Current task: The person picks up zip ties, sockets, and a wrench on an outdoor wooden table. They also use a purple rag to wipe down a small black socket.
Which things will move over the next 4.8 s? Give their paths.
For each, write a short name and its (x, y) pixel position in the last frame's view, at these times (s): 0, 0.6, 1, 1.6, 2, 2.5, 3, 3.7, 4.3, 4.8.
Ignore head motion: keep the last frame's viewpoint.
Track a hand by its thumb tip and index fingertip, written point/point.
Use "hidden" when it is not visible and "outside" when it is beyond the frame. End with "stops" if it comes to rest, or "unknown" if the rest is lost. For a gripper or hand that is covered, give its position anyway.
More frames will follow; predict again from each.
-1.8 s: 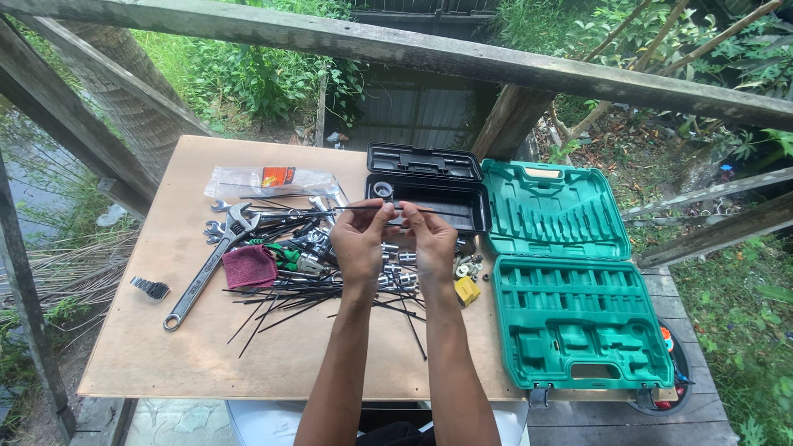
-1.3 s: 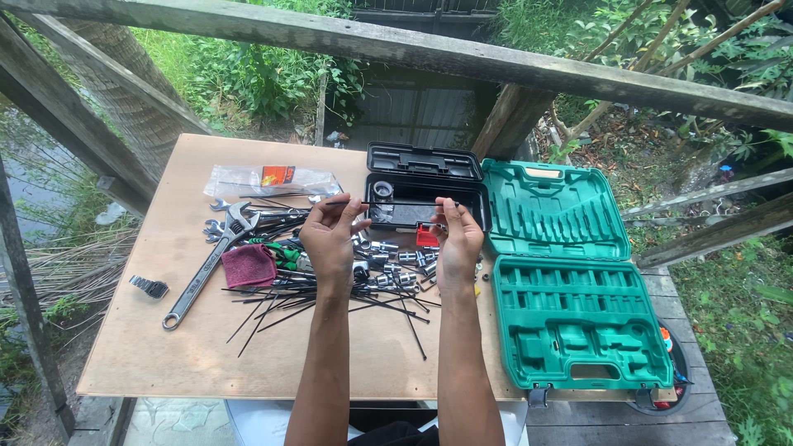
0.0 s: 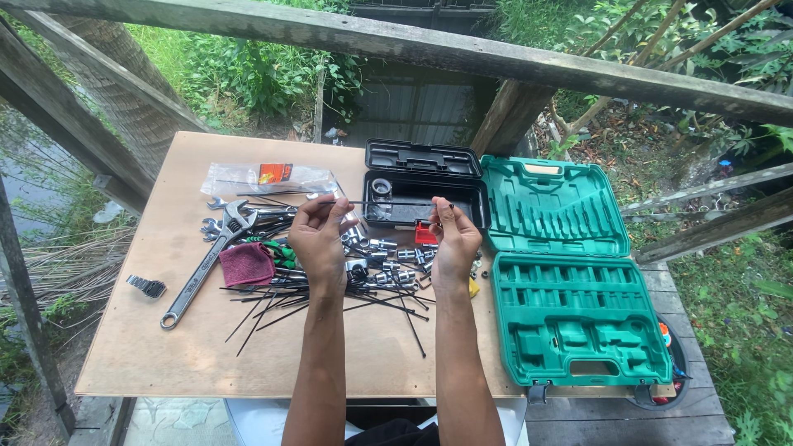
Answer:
black zip tie: (378, 203) (385, 202) (398, 207) (387, 202) (398, 202) (384, 195) (393, 162) (371, 161) (339, 140) (341, 139)
clear plastic bag with orange label: (268, 180) (268, 180) (268, 180) (268, 180) (268, 180) (268, 180) (268, 180) (267, 174) (261, 166) (264, 159)
left hand: (342, 200)/(334, 196) (354, 204)/(339, 190) (380, 208)/(370, 199) (355, 199)/(343, 189) (344, 198)/(338, 191) (339, 190)/(334, 186) (301, 184)/(300, 151) (308, 192)/(311, 153) (294, 177)/(292, 134) (293, 173)/(292, 130)
right hand: (442, 205)/(434, 203) (449, 205)/(434, 197) (412, 209)/(407, 202) (445, 206)/(440, 205) (454, 206)/(446, 203) (447, 196)/(449, 187) (438, 162)/(437, 157) (410, 156)/(410, 153) (386, 137)/(388, 133) (389, 132)/(389, 128)

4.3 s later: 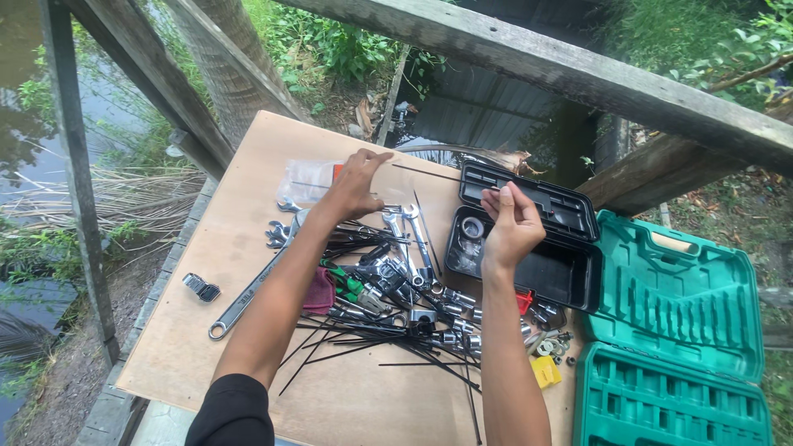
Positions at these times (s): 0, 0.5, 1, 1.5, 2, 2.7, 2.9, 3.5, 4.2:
black zip tie: (428, 233) (428, 233) (428, 233) (428, 233) (420, 210) (420, 211) (428, 206) (540, 200) (570, 290)
clear plastic bag with orange label: (347, 185) (354, 180) (365, 181) (351, 181) (345, 185) (346, 185) (349, 187) (346, 195) (346, 195)
left hand: (380, 202)/(390, 153) (381, 201)/(392, 151) (394, 198)/(403, 150) (393, 192)/(397, 160) (388, 186)/(387, 168) (394, 189)/(386, 165) (397, 200)/(383, 166) (470, 205)/(471, 209) (509, 245)/(516, 244)
right hand: (507, 189)/(508, 181) (512, 185)/(512, 177) (434, 180)/(428, 168) (427, 211)/(427, 211) (424, 213)/(426, 211) (417, 214)/(423, 213) (422, 203)/(433, 199) (543, 187)/(542, 189) (569, 269)/(564, 258)

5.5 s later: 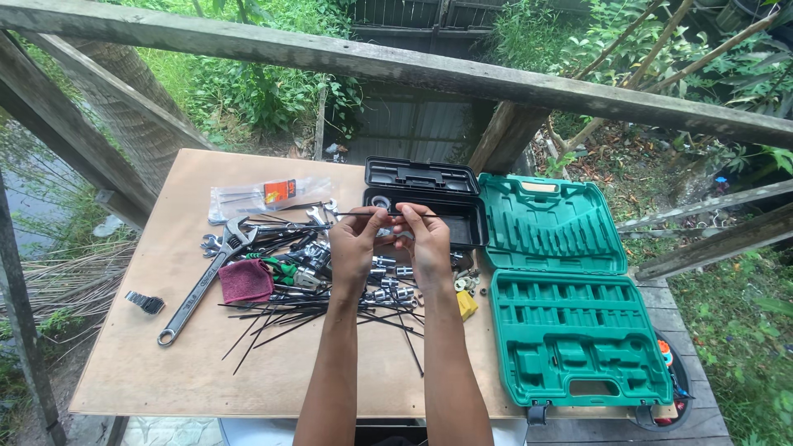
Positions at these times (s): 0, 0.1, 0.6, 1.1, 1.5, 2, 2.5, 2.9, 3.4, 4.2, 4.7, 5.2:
black zip tie: (392, 214) (393, 214) (391, 209) (395, 214) (404, 208) (402, 204) (402, 203) (405, 207) (394, 204) (385, 207) (392, 206) (400, 200)
left hand: (381, 212)/(386, 211) (384, 212)/(388, 210) (386, 207)/(375, 192) (397, 211)/(387, 203) (368, 204)/(357, 196) (357, 200)/(354, 194) (344, 196)/(346, 188) (352, 197)/(358, 181) (363, 201)/(347, 187) stops
right hand: (406, 209)/(399, 207) (409, 212)/(403, 206) (420, 207)/(419, 199) (410, 210)/(410, 201) (429, 209)/(434, 202) (453, 204)/(436, 197) (453, 204)/(441, 195) (457, 210)/(447, 195) (440, 202)/(428, 187) (431, 206)/(427, 208) (450, 206)/(436, 206) (460, 205)/(456, 198)

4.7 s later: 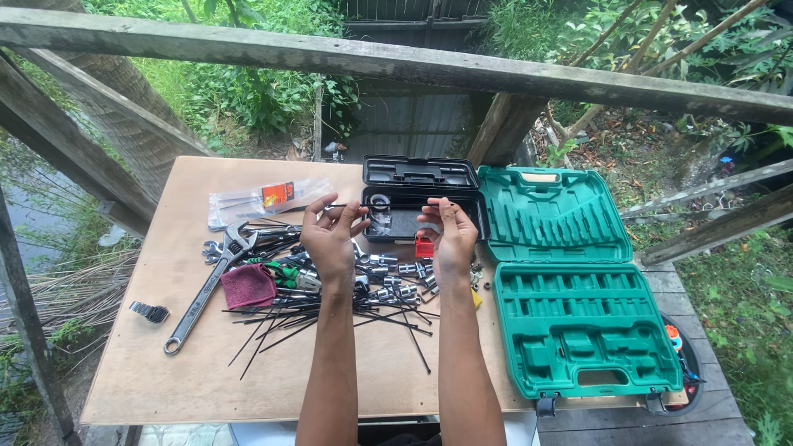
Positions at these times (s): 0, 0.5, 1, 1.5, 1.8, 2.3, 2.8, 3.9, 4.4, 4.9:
black zip tie: (387, 206) (394, 200) (413, 207) (393, 208) (398, 207) (399, 211) (395, 215) (372, 206) (383, 210) (357, 190)
left hand: (354, 202)/(338, 193) (354, 201)/(341, 188) (382, 206)/(379, 198) (368, 206)/(362, 200) (355, 204)/(349, 197) (370, 208)/(344, 193) (388, 211)/(366, 201) (375, 207)/(375, 205) (368, 212)/(370, 205) (344, 202)/(347, 197)
right hand: (445, 203)/(431, 204) (455, 202)/(451, 194) (417, 206)/(408, 196) (434, 208)/(429, 207) (451, 205)/(435, 204) (432, 206)/(418, 201) (410, 215)/(402, 208) (426, 215)/(422, 210) (427, 193)/(438, 166) (373, 176)/(375, 165)

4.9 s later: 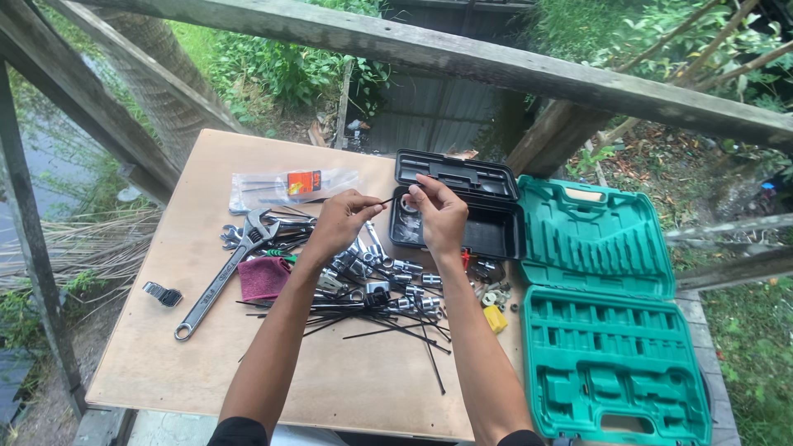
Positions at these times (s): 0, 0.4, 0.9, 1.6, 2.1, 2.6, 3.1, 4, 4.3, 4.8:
black zip tie: (394, 198) (395, 171) (415, 164) (402, 160) (345, 165) (337, 178) hidden hidden hidden hidden
black zip tie: hidden hidden hidden hidden hidden hidden hidden (305, 222) (327, 221) (430, 208)
clear plastic bag with orange label: (295, 187) (291, 184) (294, 184) (294, 181) (316, 174) (313, 177) (305, 191) stops
left hand: (379, 210)/(381, 204) (333, 203)/(329, 168) (331, 189)/(339, 156) (319, 194)/(325, 155) (337, 191)/(341, 147) (333, 190)/(342, 154) (309, 223)/(317, 215) (307, 227)/(306, 222) (317, 224)/(317, 219) (381, 197)/(382, 194)
right hand: (413, 186)/(416, 174) (442, 159)/(446, 151) (458, 157)/(461, 151) (445, 154)/(449, 149) (389, 157)/(390, 150) (382, 179)/(379, 175) (342, 225)/(340, 218) (326, 228)/(324, 223) (344, 228)/(344, 220) (482, 213)/(476, 211)

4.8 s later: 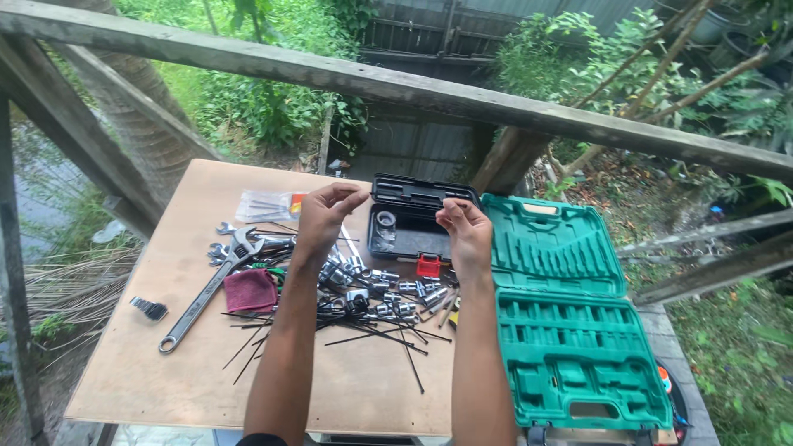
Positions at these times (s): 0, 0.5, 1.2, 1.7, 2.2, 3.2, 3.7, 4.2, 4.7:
black zip tie: (406, 203) (403, 208) (396, 221) (376, 228) (394, 223) (398, 223) stops
left hand: (365, 194)/(366, 193) (389, 206)/(383, 202) (377, 221)/(366, 209) (399, 230)/(392, 223) (360, 221)/(351, 212) (375, 219)/(369, 214) (365, 219)/(357, 206) (397, 226)/(391, 217) (363, 220)/(355, 212)
right hand: (451, 206)/(446, 205) (431, 213)/(427, 210) (447, 222)/(437, 218) (408, 230)/(400, 221) (452, 224)/(439, 221) (447, 227)/(437, 224) (462, 226)/(452, 219) (411, 228)/(405, 220) (450, 228)/(440, 227)

